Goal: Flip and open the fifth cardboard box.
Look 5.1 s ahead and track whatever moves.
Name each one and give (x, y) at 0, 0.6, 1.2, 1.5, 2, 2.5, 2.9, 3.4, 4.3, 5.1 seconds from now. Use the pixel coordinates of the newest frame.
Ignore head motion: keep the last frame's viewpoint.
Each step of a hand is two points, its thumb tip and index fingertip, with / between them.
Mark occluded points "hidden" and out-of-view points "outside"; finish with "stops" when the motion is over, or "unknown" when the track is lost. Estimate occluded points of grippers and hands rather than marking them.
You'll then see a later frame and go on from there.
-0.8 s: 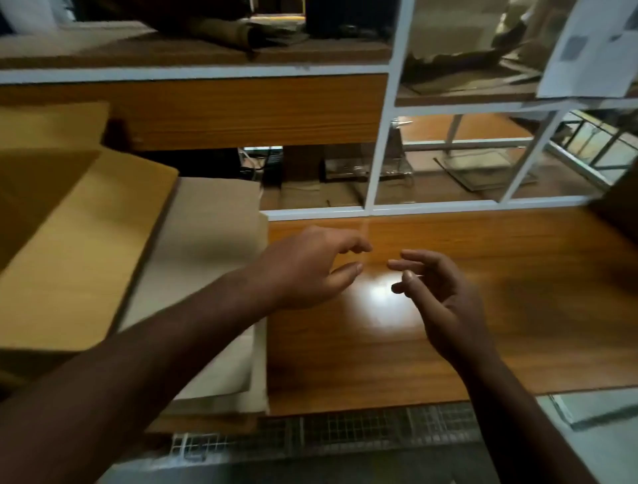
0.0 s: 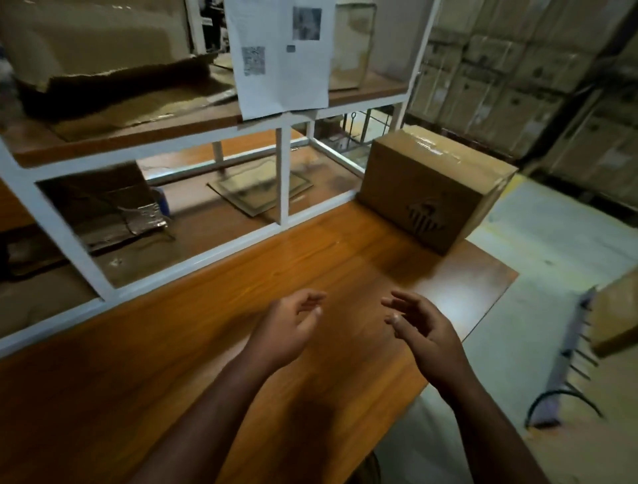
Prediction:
brown cardboard box with hazard label: (435, 187) (435, 187) (437, 182) (414, 206) (372, 211) (321, 239) (322, 234) (304, 256) (310, 261) (331, 279)
left hand: (321, 307)/(328, 292) (442, 224)/(442, 208) (423, 209)/(418, 193) (430, 161)/(393, 152) (363, 211)/(329, 196) (338, 226)/(272, 216) (359, 251)/(352, 238) (218, 302)/(223, 279) (270, 279)/(250, 271) (258, 236)/(234, 222)
right hand: (393, 314)/(394, 289) (500, 173)/(488, 165) (486, 167)/(511, 163) (482, 204)/(480, 194) (473, 199)/(456, 183) (391, 250)/(382, 253) (374, 209)/(367, 192) (358, 226)/(346, 202) (386, 297)/(377, 274) (409, 246)/(422, 255)

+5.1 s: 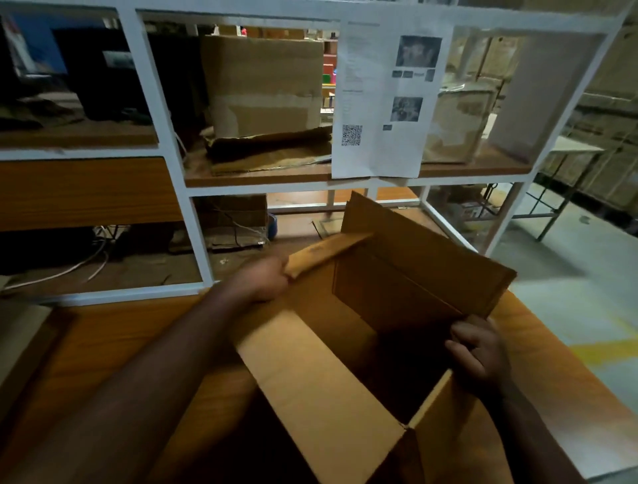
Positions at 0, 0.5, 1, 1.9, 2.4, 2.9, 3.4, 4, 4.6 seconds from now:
brown cardboard box with hazard label: (369, 339) (366, 337) (355, 357) (119, 432) outside hidden hidden outside outside
left hand: (300, 272)/(291, 256) (264, 255)/(254, 270) (277, 295)/(262, 264) outside unknown
right hand: (450, 335)/(461, 352) (430, 330)/(438, 275) (431, 296)/(439, 302) (224, 396)/(212, 343) outside unknown

